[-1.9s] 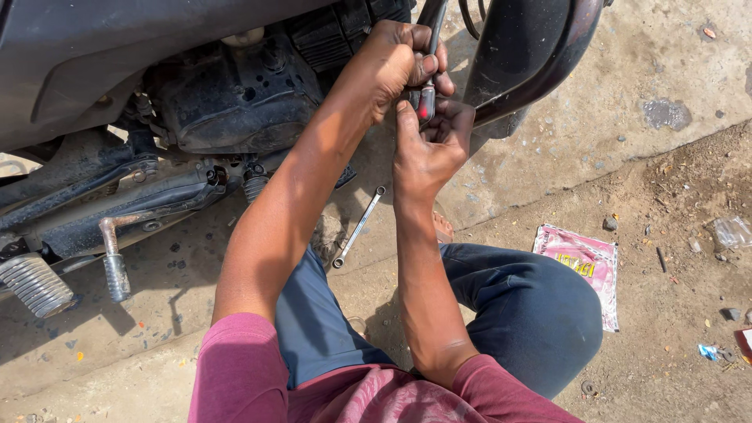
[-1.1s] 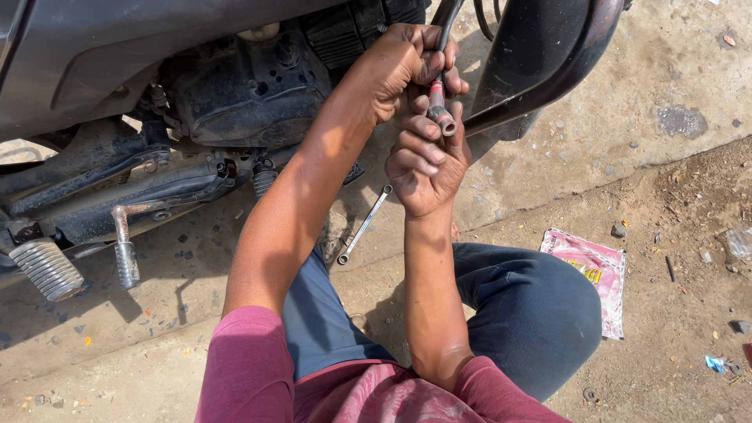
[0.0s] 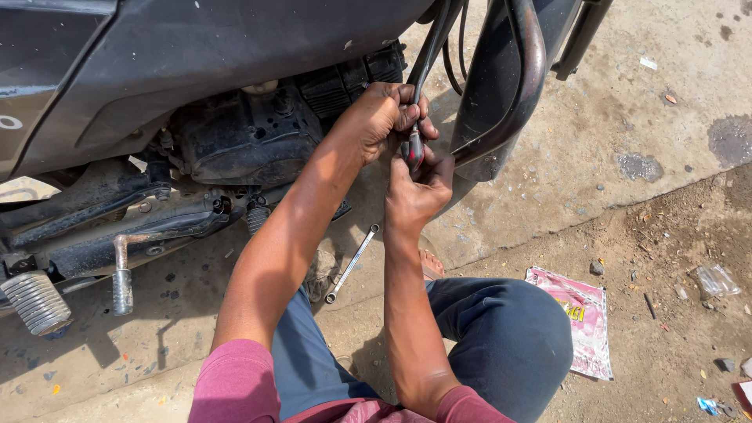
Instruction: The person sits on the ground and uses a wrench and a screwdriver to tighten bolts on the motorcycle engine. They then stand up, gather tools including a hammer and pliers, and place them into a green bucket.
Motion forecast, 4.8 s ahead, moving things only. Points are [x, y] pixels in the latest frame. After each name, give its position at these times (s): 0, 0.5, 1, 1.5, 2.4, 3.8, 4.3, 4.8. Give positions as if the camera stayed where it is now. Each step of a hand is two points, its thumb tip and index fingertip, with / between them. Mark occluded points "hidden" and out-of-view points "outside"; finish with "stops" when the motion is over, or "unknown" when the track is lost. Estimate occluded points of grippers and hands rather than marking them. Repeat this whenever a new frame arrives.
left hand: [423, 104]/[426, 109] [421, 110]/[423, 112] [424, 107]/[429, 111] [429, 108]/[434, 110] [426, 112]/[432, 108] [407, 119]/[413, 118] [419, 105]/[419, 115] [420, 105]/[419, 115]
right hand: [403, 148]/[418, 150] [429, 165]/[425, 150] [397, 145]/[428, 138] [447, 159]/[422, 155] [418, 144]/[421, 147] [434, 161]/[394, 148] [419, 157]/[395, 151] [435, 161]/[390, 151]

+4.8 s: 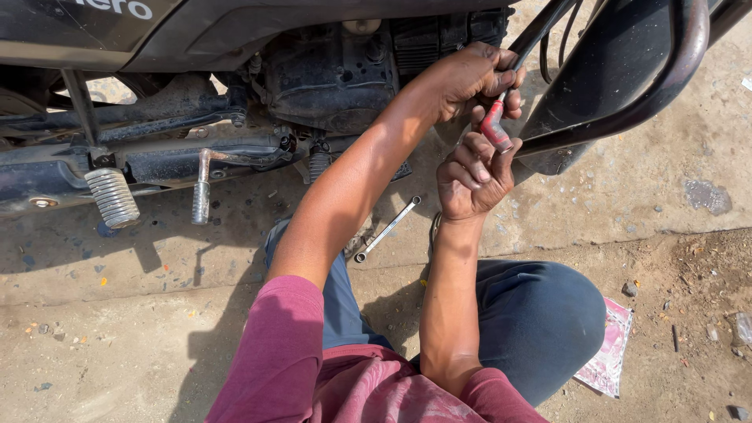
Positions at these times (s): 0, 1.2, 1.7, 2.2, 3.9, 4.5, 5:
red and black spark plug cap: [493, 127] [487, 132] [479, 145] hidden hidden hidden hidden
black ignition cable: [515, 68] [512, 72] [504, 79] [501, 87] [507, 104] [518, 86] [516, 96]
left hand: [517, 77]/[515, 86] [519, 78]/[516, 88] [506, 81]/[510, 89] [495, 89]/[503, 91] [520, 80]/[522, 81] stops
right hand: [522, 137]/[479, 117] [507, 132]/[486, 124] [467, 161]/[488, 148] outside [359, 236]/[360, 225] [362, 239]/[359, 233] [358, 211]/[364, 219]

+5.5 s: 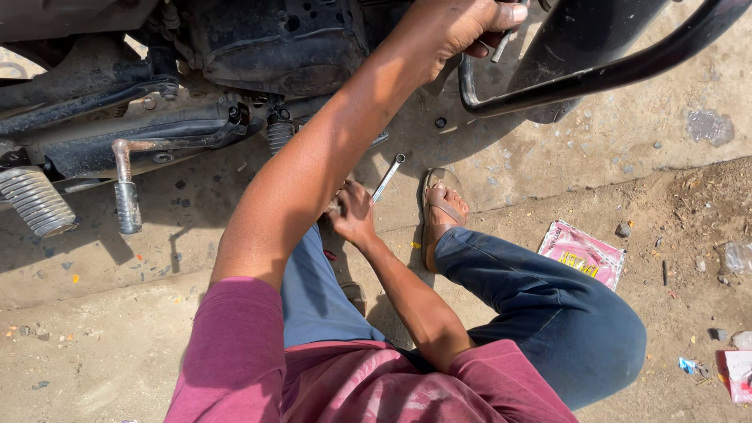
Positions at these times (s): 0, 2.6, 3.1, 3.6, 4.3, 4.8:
red and black spark plug cap: hidden [500, 199] [551, 376] [554, 259] [557, 169] [594, 231]
black ignition cable: [503, 42] hidden [500, 60] [503, 58] [507, 55] [513, 57]
dirty grey rag: [337, 202] [459, 179] stops
right hand: [338, 202]/[339, 189] [492, 227]/[499, 189] outside outside [534, 184]/[570, 167] [575, 254]/[614, 234]

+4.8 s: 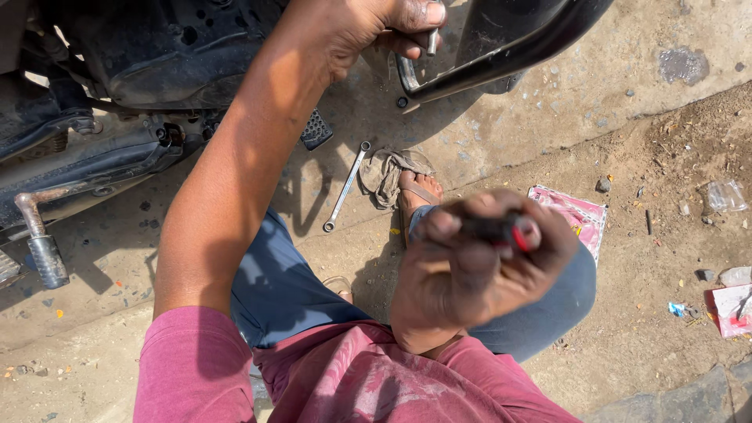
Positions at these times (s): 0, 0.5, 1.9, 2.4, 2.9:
red and black spark plug cap: [503, 231] [425, 84] [418, 73] [402, 53] [399, 60]
black ignition cable: [432, 39] [427, 37] [423, 28] [405, 23] hidden
left hand: [437, 9]/[434, 13] [434, 11]/[425, 21] [424, 8]/[421, 24] [407, 3]/[398, 24] unknown
right hand: [483, 259]/[525, 230] [409, 81]/[424, 71] [425, 66]/[390, 63] [415, 58]/[396, 44] [399, 69]/[390, 55]

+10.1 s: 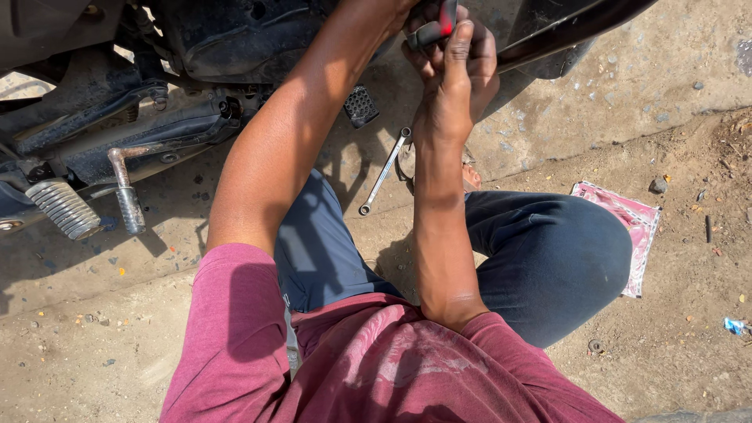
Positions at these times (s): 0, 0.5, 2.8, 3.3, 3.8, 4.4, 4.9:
red and black spark plug cap: [439, 27] [477, 25] hidden hidden hidden hidden outside
dirty grey rag: [407, 168] [407, 168] [407, 168] [407, 168] [407, 168] [427, 160] [388, 152]
right hand: [463, 33]/[454, 17] [508, 23]/[471, 24] unknown

